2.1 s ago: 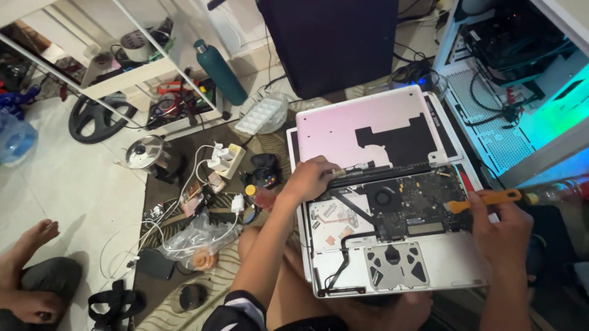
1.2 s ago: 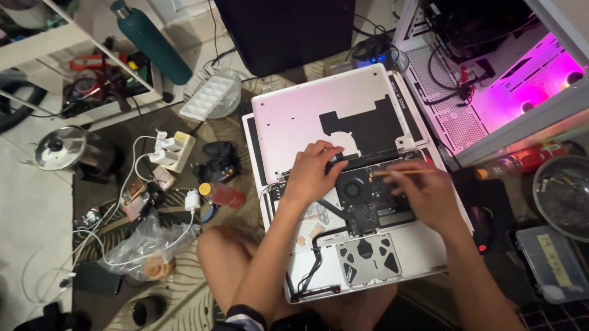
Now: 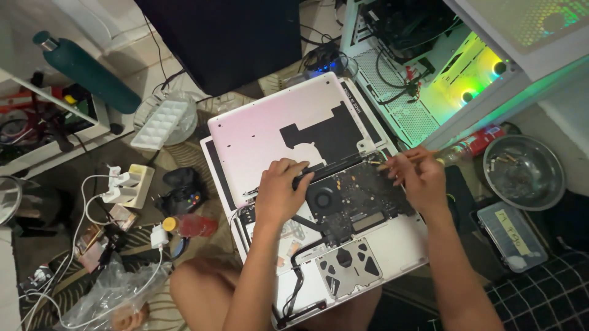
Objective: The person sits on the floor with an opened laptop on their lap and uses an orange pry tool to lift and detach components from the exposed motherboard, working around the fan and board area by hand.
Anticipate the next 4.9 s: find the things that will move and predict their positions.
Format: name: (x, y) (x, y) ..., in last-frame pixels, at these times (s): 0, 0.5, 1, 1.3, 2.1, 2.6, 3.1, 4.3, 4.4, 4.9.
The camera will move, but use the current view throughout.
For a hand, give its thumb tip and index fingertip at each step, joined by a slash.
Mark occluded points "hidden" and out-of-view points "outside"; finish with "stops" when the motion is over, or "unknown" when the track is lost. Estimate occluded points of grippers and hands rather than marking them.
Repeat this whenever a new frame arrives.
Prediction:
small orange-handled brush tool: (407, 160) (418, 171) (434, 191) (424, 190) (376, 206) (366, 213) (360, 223) (363, 220) (366, 214) (377, 209)
right hand: (398, 151)/(394, 161) (406, 169)/(407, 176) (425, 193)/(420, 200) (411, 192)/(404, 197) (362, 204)/(360, 210) (352, 215)/(351, 222) (344, 228)/(345, 232) (348, 223)/(349, 232) (351, 215)/(348, 220) (362, 210)/(358, 218)

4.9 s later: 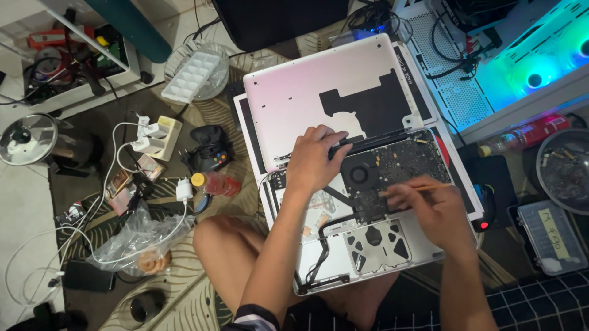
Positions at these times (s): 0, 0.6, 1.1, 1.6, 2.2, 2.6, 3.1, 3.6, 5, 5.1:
small orange-handled brush tool: (417, 189) (427, 184) (416, 164) (408, 153) (443, 138) (460, 134) (466, 136) (483, 169) (458, 173) (454, 173)
right hand: (401, 189)/(394, 197) (414, 180)/(407, 189) (398, 163)/(394, 167) (395, 150)/(391, 161) (434, 135)/(422, 139) (459, 129)/(454, 132) (457, 131)/(452, 134) (472, 168)/(465, 173) (442, 169)/(435, 165) (441, 172)/(434, 171)

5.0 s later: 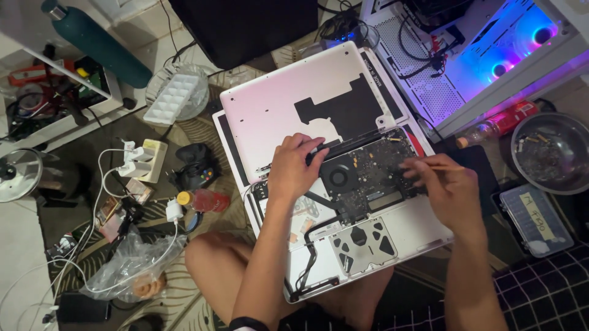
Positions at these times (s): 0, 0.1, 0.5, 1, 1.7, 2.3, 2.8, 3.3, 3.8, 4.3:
small orange-handled brush tool: (433, 167) (430, 168) (434, 155) (412, 140) (398, 148) (385, 156) (384, 165) (392, 178) (410, 168) (418, 166)
left hand: (325, 152)/(324, 143) (325, 152)/(324, 142) (326, 152)/(324, 142) (327, 154)/(325, 143) (327, 153)/(324, 142) (326, 154)/(325, 140) (336, 171)/(336, 160) (339, 172)/(337, 161) (366, 188)/(363, 180) (360, 183)/(361, 183)
right hand: (418, 166)/(411, 163) (418, 168)/(411, 169) (425, 152)/(417, 154) (398, 136)/(399, 146) (382, 143)/(379, 147) (372, 153)/(368, 155) (371, 164)/(372, 166) (380, 179)/(377, 179) (400, 163)/(397, 170) (410, 160)/(403, 168)

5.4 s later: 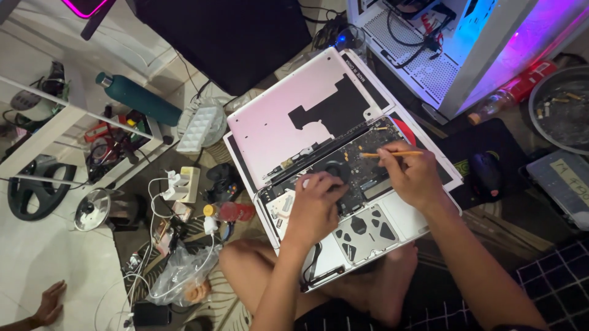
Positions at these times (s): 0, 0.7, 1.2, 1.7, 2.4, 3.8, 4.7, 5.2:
small orange-handled brush tool: (393, 154) (392, 155) (392, 155) (391, 156) (390, 159) (373, 214) (375, 214) (370, 215)
left hand: (334, 202)/(349, 190) (333, 209)/(353, 186) (335, 210)/(354, 186) (336, 203)/(349, 192) (337, 203)/(341, 201) (334, 200)/(344, 196) (336, 199)/(344, 189) (334, 198)/(342, 191)
right hand: (380, 152)/(379, 158) (380, 152)/(380, 158) (379, 154)/(379, 160) (380, 154)/(379, 162) (378, 155)/(379, 164) (372, 219)/(364, 203) (371, 218)/(362, 198) (364, 216)/(360, 197)

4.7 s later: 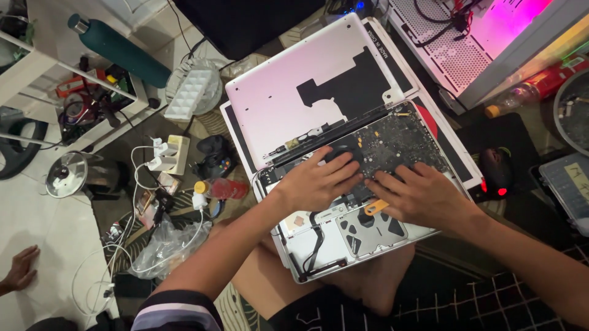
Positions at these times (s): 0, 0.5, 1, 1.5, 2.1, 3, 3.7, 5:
small orange-handled brush tool: (387, 201) (383, 202) (386, 208) (384, 211) (384, 211) (398, 203) (391, 204) (397, 206)
left hand: (350, 185)/(359, 174) (348, 184)/(357, 176) (352, 188)/(359, 180) (352, 187)/(359, 178) (348, 184)/(359, 176) (340, 182)/(358, 179) (359, 186)/(357, 185) (358, 183)/(357, 187)
right hand: (382, 204)/(374, 183) (376, 202)/(374, 183) (379, 212)/(375, 185) (373, 217)/(374, 186) (374, 213)/(371, 184) (391, 206)/(377, 187) (389, 208)/(373, 186) (384, 208)/(374, 187)

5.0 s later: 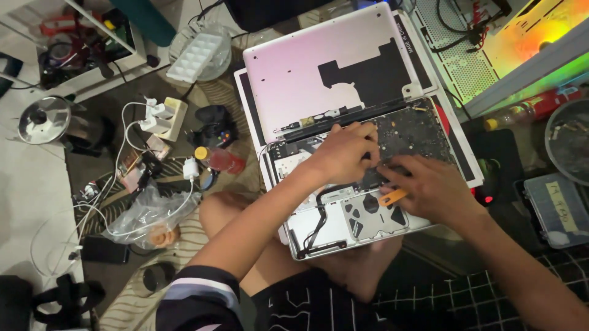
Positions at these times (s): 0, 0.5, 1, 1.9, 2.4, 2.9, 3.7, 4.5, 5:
small orange-handled brush tool: (402, 192) (393, 192) (393, 192) (400, 194) (395, 195) (391, 192) (450, 142) (411, 128) (418, 130)
left hand: (369, 165)/(367, 169) (368, 167)/(367, 166) (360, 170)/(370, 166) (360, 167)/(371, 168) (359, 166)/(371, 166) (358, 162)/(371, 164) (354, 126)/(358, 123) (347, 120)/(356, 112) (357, 131)/(362, 125)
right hand: (389, 193)/(383, 172) (383, 197)/(379, 172) (383, 196)/(379, 170) (384, 190)/(383, 169) (385, 189)/(379, 170) (389, 193)/(381, 169) (451, 125)/(421, 142) (394, 128)/(395, 131) (405, 133)/(404, 128)

